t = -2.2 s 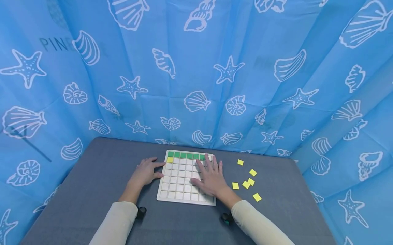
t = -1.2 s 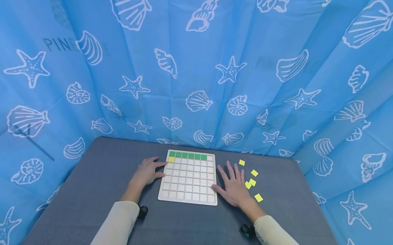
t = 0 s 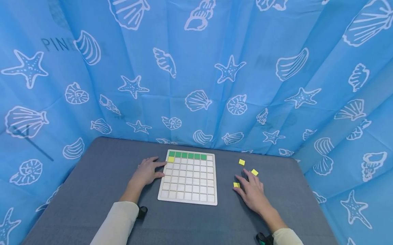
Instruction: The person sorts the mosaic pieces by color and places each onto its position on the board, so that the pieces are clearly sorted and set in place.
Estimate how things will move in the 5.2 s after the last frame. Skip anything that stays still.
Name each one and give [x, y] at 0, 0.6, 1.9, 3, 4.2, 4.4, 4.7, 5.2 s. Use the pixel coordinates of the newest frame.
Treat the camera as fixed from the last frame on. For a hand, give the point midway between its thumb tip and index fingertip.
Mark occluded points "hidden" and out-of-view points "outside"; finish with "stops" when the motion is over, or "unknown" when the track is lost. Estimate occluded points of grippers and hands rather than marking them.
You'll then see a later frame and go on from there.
yellow square mosaic tile: [236, 185] [236, 185] [216, 173] [195, 163] [177, 159] stops
right hand: [239, 182] [239, 187] [220, 171] [199, 162] [182, 157] [181, 158] [181, 158] [180, 161]

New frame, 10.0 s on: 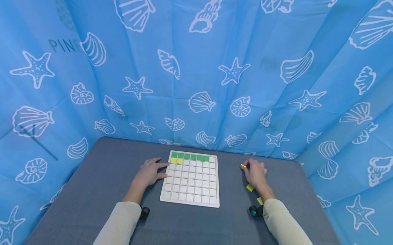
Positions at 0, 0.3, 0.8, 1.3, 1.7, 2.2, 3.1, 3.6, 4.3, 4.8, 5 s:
yellow square mosaic tile: [244, 166] [240, 165] [233, 165] [222, 163] [212, 160] [206, 161] [190, 161] [186, 161] stops
right hand: [247, 167] [244, 165] [237, 163] [226, 161] [217, 160] [211, 159] [195, 160] [191, 160] stops

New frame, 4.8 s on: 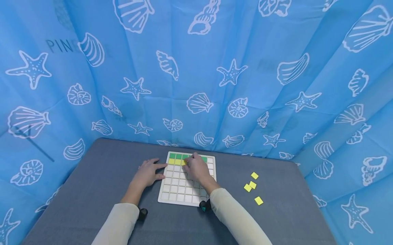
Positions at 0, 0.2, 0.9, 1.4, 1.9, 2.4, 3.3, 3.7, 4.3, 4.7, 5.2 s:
right hand: [187, 163] [188, 160] [195, 164] [203, 168] [212, 168] [224, 167] [249, 167] [256, 171] [260, 176] [258, 176] [253, 170]

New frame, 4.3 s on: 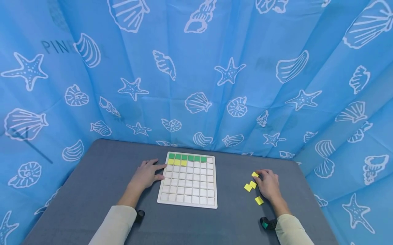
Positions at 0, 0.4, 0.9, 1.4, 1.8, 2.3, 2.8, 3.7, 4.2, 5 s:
yellow square mosaic tile: [255, 174] [255, 174] [249, 170] [238, 167] [229, 164] [217, 163] [206, 162] [192, 163] stops
right hand: [260, 175] [258, 175] [252, 169] [242, 165] [234, 161] [221, 160] [211, 160] [197, 162] [194, 162] [193, 164]

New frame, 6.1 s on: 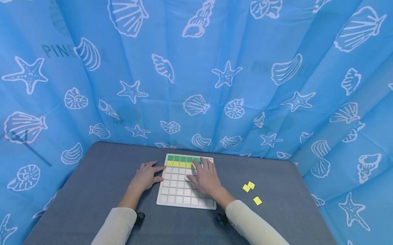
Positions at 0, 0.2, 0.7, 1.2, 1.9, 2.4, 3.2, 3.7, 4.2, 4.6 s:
yellow square mosaic tile: [251, 185] [251, 185] [251, 185] [251, 185] [251, 185] [251, 185] [251, 185] [252, 185] [254, 180] [249, 177]
right hand: [194, 168] [197, 170] [205, 172] [216, 174] [233, 175] [248, 176] [255, 184] [256, 186] [257, 180] [251, 176]

